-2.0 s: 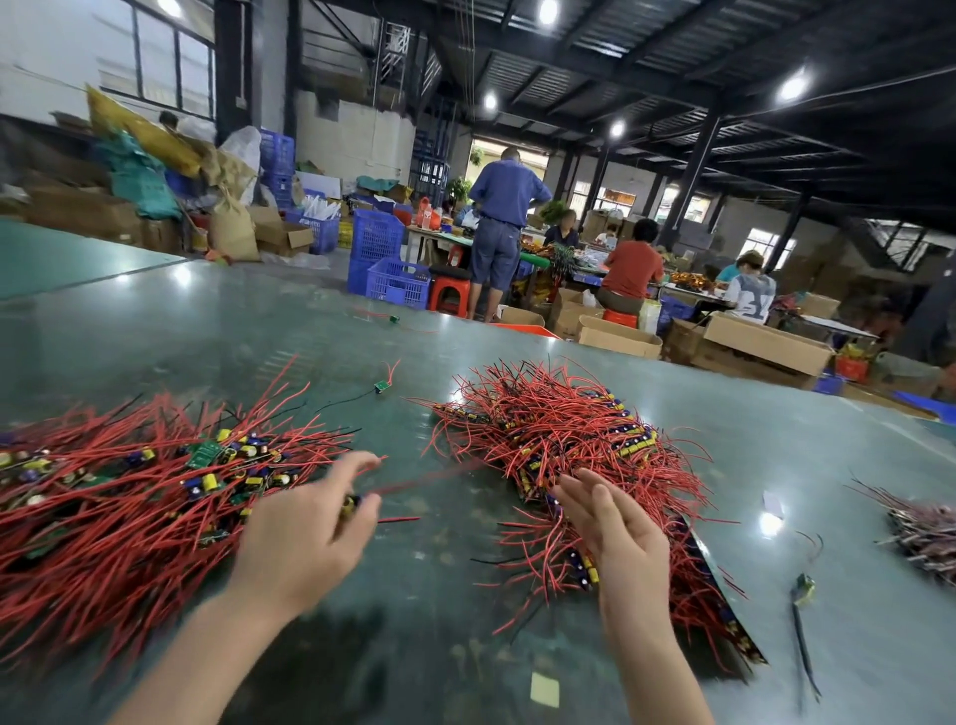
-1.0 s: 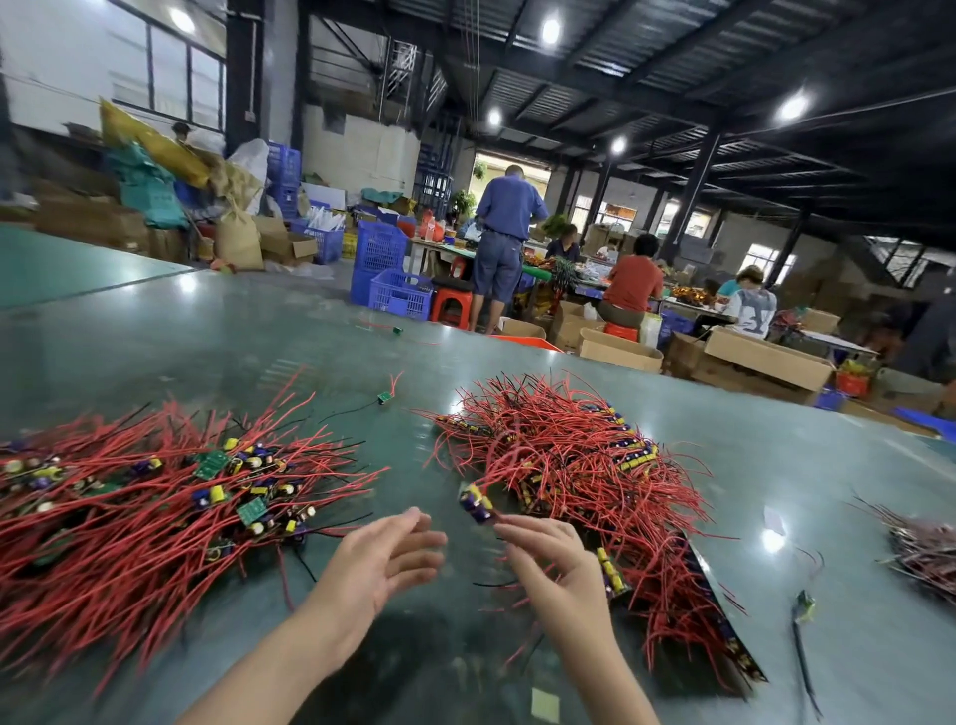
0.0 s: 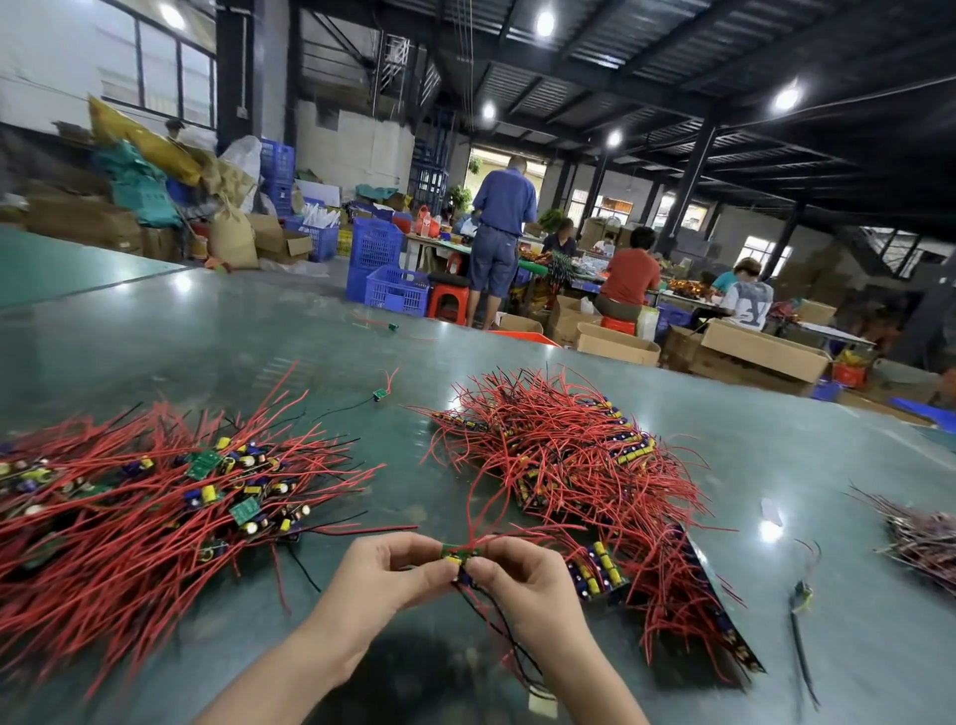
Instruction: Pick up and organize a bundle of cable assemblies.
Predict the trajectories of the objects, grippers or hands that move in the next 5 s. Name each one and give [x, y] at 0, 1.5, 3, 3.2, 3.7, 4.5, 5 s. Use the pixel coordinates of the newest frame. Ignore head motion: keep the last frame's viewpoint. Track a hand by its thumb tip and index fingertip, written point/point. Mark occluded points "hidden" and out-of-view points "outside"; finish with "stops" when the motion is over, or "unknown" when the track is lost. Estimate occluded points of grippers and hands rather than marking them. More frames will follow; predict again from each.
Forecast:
small circuit board with red and black wires: [454, 556] [454, 559] [471, 570] [471, 567] [486, 564] [438, 549] [428, 545]
small circuit board with red and black wires: [466, 561] [466, 565] hidden hidden hidden [486, 559] [486, 559]
left hand: [458, 574]/[458, 567] [458, 572]/[467, 555] [480, 605]/[487, 579] [478, 594]/[491, 577] [480, 584]/[493, 595] [447, 541]/[426, 577] [442, 541]/[417, 578]
right hand: [464, 567]/[459, 565] [458, 567]/[463, 561] [469, 549]/[465, 548] [475, 546]/[475, 550] [509, 522]/[494, 537] [549, 515]/[538, 525] [550, 515]/[543, 531]

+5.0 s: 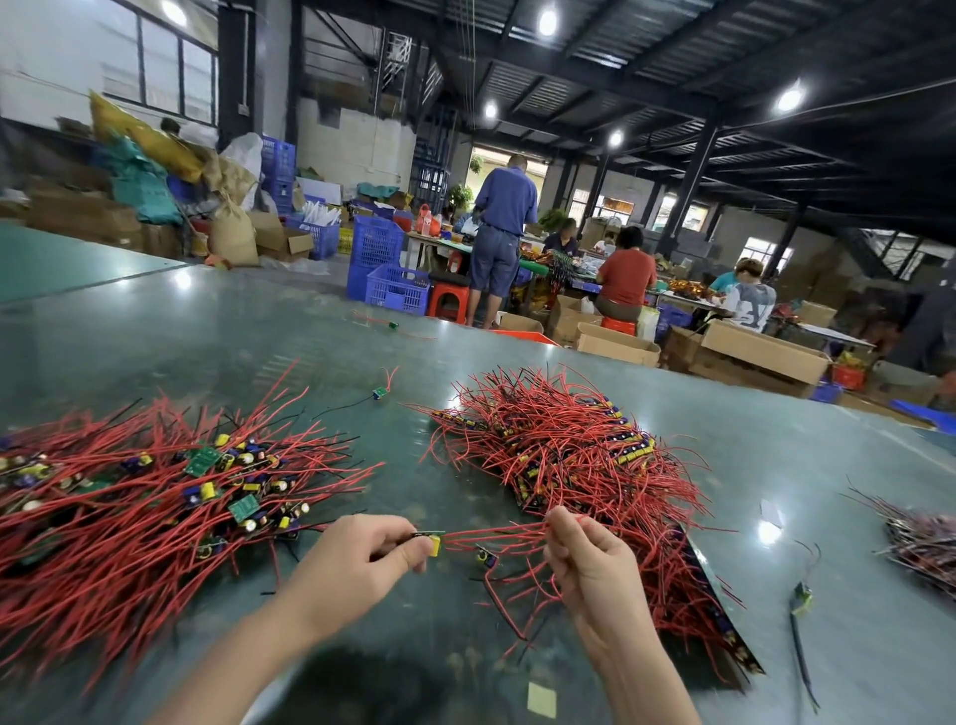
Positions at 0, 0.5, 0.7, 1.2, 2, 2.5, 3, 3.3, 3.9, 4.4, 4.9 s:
small circuit board with red and black wires: [427, 544] [392, 533] [392, 535] [389, 532] [394, 492] [487, 544] [460, 574] [478, 572] [493, 594] [455, 591] [430, 570]
left hand: [441, 540]/[416, 577] [402, 525]/[378, 563] [399, 529]/[379, 562] [401, 531]/[389, 544] [409, 509]/[383, 501] [490, 593]/[483, 556] [473, 585]/[491, 576] [489, 566]/[503, 580] [500, 590]/[514, 609] [464, 598]/[476, 612] [443, 569]/[445, 595]
right hand: [551, 515]/[544, 531] [532, 536]/[525, 550] [533, 530]/[544, 562] [549, 526]/[535, 542] [465, 543]/[449, 526] [508, 522]/[490, 519] [487, 534]/[481, 539] [512, 524]/[503, 525] [584, 511]/[581, 506] [587, 536]/[578, 536] [570, 529]/[557, 526]

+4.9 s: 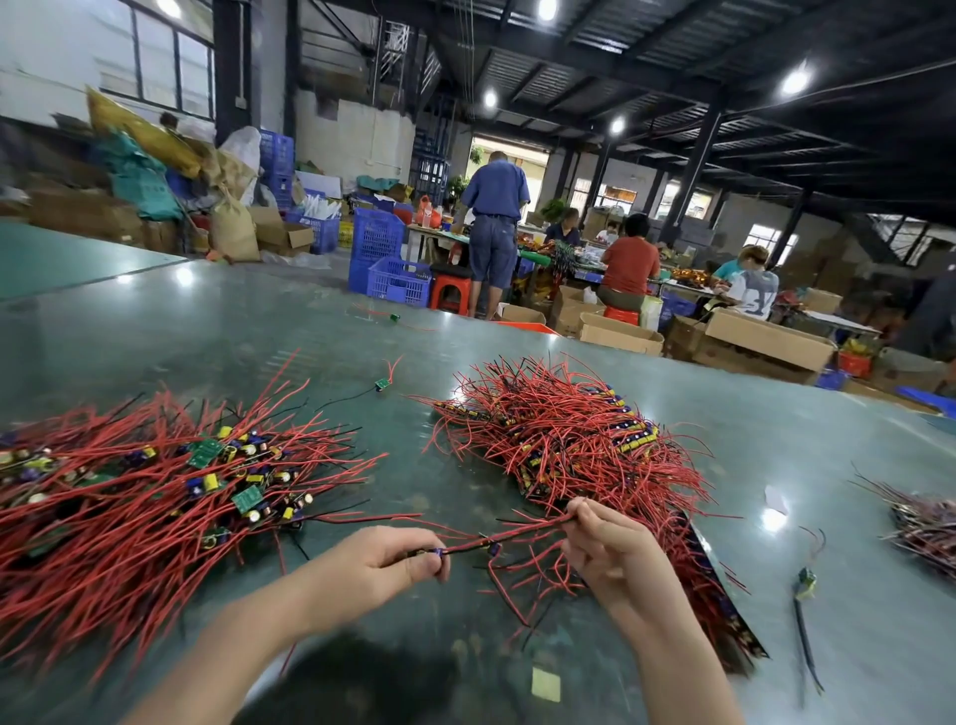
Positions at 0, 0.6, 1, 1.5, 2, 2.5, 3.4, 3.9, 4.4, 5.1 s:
small circuit board with red and black wires: [433, 558] [433, 531] [483, 505] [373, 435] [196, 428] hidden hidden hidden hidden hidden
small circuit board with red and black wires: [491, 547] [491, 547] [491, 547] [491, 547] [483, 559] [480, 556] [474, 549] [472, 561] [472, 570] [388, 533]
left hand: [445, 557]/[448, 582] [426, 556]/[390, 533] [382, 509]/[320, 541] [286, 434]/[240, 490] [131, 434]/[121, 441] [447, 559]/[450, 517] [472, 565]/[469, 558] [485, 566]/[503, 562] [485, 550]/[477, 573] [440, 539]/[404, 554]
right hand: [572, 516]/[559, 513] [584, 500]/[571, 492] [625, 493]/[620, 490] [578, 488]/[565, 470] [474, 565]/[477, 562] [470, 579]/[478, 575] [475, 537]/[461, 535] [470, 538]/[470, 545] [499, 518]/[490, 528] [509, 521]/[503, 518]

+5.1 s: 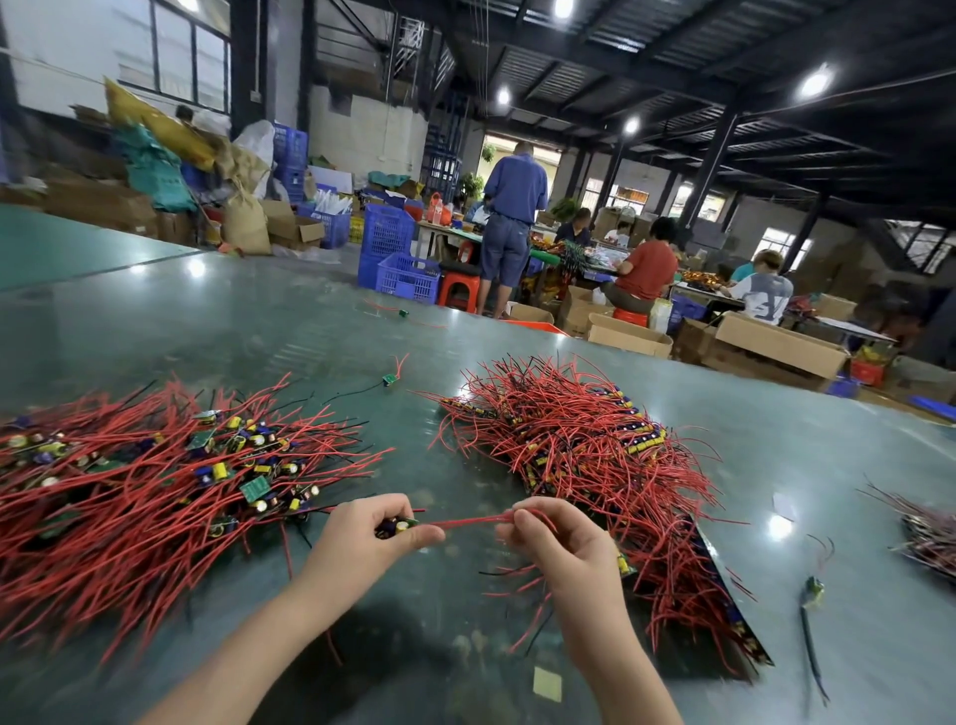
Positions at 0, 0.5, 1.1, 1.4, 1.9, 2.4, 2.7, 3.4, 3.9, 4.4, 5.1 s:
small circuit board with red and black wires: [394, 526] [383, 522] [406, 537] [396, 530] [377, 515] [383, 519] [398, 492] [438, 530] [481, 561] [472, 564] [467, 570]
left hand: [446, 534]/[410, 548] [434, 521]/[382, 544] [459, 522]/[428, 561] [449, 523]/[416, 562] [427, 520]/[379, 538] [434, 520]/[390, 533] [400, 484]/[423, 496] [454, 563]/[419, 535] [465, 553]/[469, 494] [477, 570]/[492, 581] [475, 557]/[478, 586]
right hand: [515, 519]/[509, 516] [516, 526]/[511, 516] [515, 513]/[503, 496] [542, 501]/[534, 489] [527, 514]/[520, 512] [529, 507]/[527, 512] [561, 498]/[540, 491] [487, 514]/[458, 525] [477, 537]/[469, 535] [467, 547]/[468, 543] [488, 533]/[482, 523]

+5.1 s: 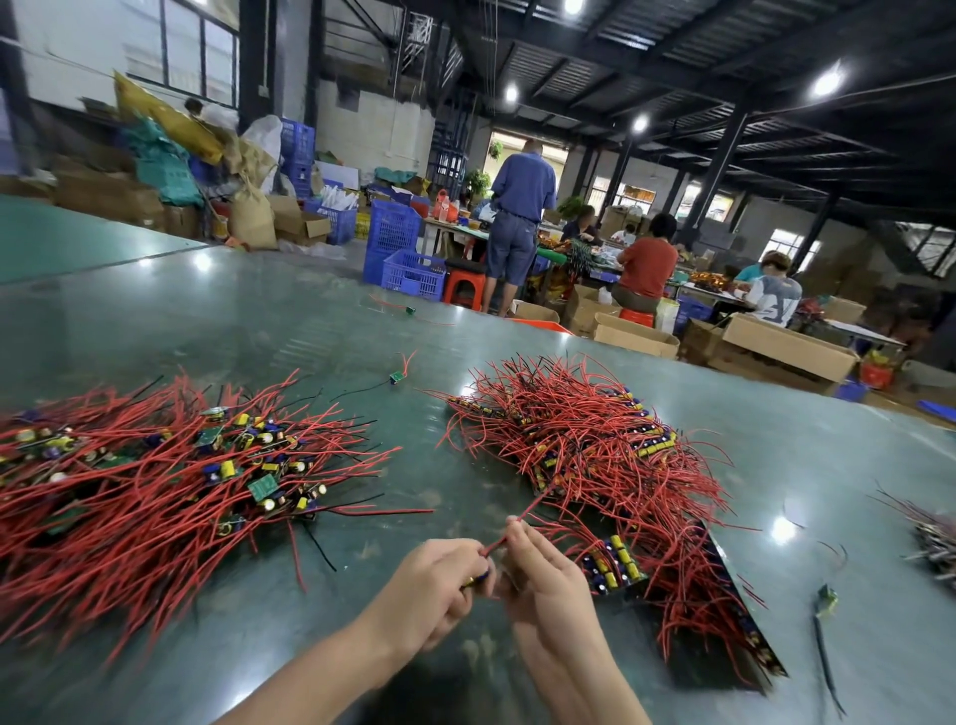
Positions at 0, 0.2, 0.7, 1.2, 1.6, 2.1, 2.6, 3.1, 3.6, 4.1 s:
small circuit board with red and black wires: [476, 574] [469, 570] [451, 565] [466, 575] [452, 568] [426, 546] [419, 542] [397, 543] [411, 542] [330, 470]
left hand: [485, 561]/[487, 591] [498, 545]/[484, 594] [471, 537]/[444, 563] [498, 538]/[478, 598] [512, 545]/[453, 588] [486, 523]/[423, 565] [472, 523]/[426, 567] [452, 534]/[399, 561] [463, 537]/[430, 563] [329, 476]/[330, 462]
right hand: [497, 536]/[491, 525] [499, 525]/[504, 521] [492, 528]/[484, 527] [507, 526]/[497, 532] [511, 525]/[509, 522] [537, 510]/[523, 513] [548, 510]/[538, 508] [548, 513]/[537, 509] [561, 511]/[550, 508] [535, 532]/[522, 518]

